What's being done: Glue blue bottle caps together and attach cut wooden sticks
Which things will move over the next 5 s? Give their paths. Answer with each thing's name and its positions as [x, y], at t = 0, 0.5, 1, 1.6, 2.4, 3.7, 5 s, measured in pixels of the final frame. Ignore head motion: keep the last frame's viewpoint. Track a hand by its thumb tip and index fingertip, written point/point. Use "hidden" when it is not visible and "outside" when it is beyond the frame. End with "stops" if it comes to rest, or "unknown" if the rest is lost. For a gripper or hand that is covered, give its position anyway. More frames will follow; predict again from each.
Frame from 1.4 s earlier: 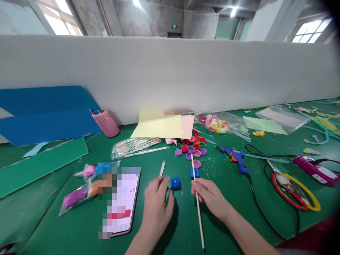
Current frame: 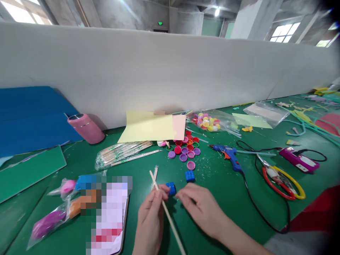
bare wooden stick: [167, 212] [166, 215] [167, 214] [159, 216] [161, 216] [163, 216] [159, 195]
stack of blue bottle caps: [190, 176] [190, 180] [190, 186] [191, 186] [190, 183] [189, 185] [193, 184]
left hand: [160, 193]/[166, 202] [173, 194]/[179, 203] [174, 194]/[178, 195] [163, 192]/[166, 198] [165, 192]/[169, 196] [168, 192]/[172, 199] [170, 194]/[171, 182]
right hand: [182, 193]/[179, 201] [188, 185]/[183, 177] [191, 195]/[182, 173] [192, 194]/[184, 174] [189, 189]/[184, 172] [196, 192]/[183, 174] [194, 193]/[187, 176]

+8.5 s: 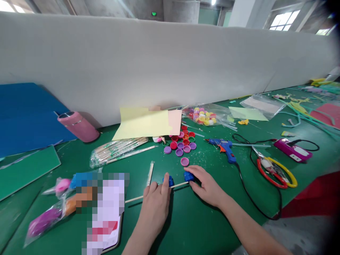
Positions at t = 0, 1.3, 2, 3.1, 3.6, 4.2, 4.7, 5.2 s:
bare wooden stick: [157, 192] [158, 191] [155, 193] [168, 194] [170, 194] [171, 190] [160, 182] [156, 184]
scissors with red and yellow handles: [270, 168] [270, 168] [270, 168] [266, 165] [256, 169] [239, 175] [204, 188] [203, 189]
left hand: [166, 190]/[169, 175] [171, 188]/[168, 174] [171, 190]/[170, 183] [164, 175]/[172, 181] [168, 175]/[174, 181] [170, 172]/[178, 180] [164, 166]/[174, 170] [163, 168]/[171, 169]
right hand: [193, 183]/[183, 170] [193, 184]/[184, 171] [195, 184]/[187, 164] [264, 161]/[267, 157] unknown

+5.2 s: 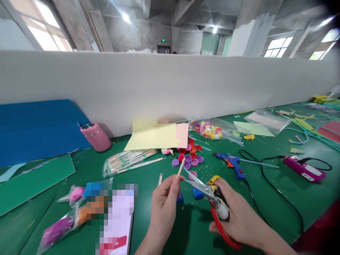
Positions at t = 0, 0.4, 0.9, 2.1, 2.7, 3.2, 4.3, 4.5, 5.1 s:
scissors with red and yellow handles: [217, 203] [213, 205] [213, 206] [212, 210] [211, 212] [214, 215] stops
left hand: [178, 179]/[185, 181] [183, 187]/[189, 194] [184, 187]/[188, 197] [185, 188]/[186, 201] [183, 187]/[185, 199] [185, 191]/[188, 198] [188, 192]/[191, 200] [187, 191]/[189, 198] [188, 192]/[191, 196]
right hand: [215, 223]/[214, 194] [209, 229]/[209, 191] [211, 211]/[207, 192] [209, 219]/[209, 208] [206, 232]/[208, 212] [210, 228]/[209, 218] [208, 228]/[206, 217] stops

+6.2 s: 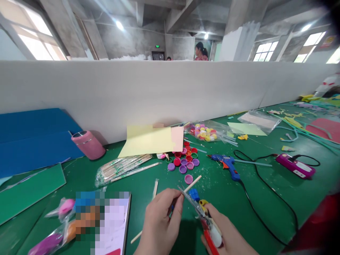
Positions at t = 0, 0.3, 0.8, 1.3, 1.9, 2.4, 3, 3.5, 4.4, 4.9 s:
left hand: [182, 198]/[185, 203] [182, 198]/[184, 208] [183, 197]/[184, 207] [182, 198]/[184, 208] [182, 197]/[185, 201] [181, 196]/[184, 199] [180, 195]/[183, 199] [182, 197]/[185, 202] [182, 203]/[187, 211] [185, 201]/[188, 213]

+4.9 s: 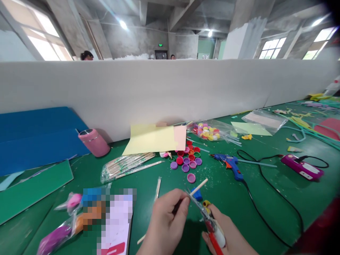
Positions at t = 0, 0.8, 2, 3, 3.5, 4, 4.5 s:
bare wooden stick: [173, 211] [180, 213] [167, 200] [170, 199] [166, 201] [170, 205] [175, 204]
scissors with red and yellow handles: [212, 225] [220, 228] [229, 194] [232, 192] stops
left hand: [188, 199]/[191, 210] [194, 199]/[195, 214] [182, 188]/[184, 195] [182, 198]/[187, 199] [179, 195]/[184, 193] [189, 203]/[191, 216] [193, 199]/[197, 204]
right hand: [205, 236]/[203, 218] [209, 237]/[209, 224] [232, 201]/[232, 188] [195, 195]/[191, 197] [191, 191]/[189, 198] [198, 202]/[195, 212] [206, 191]/[201, 204]

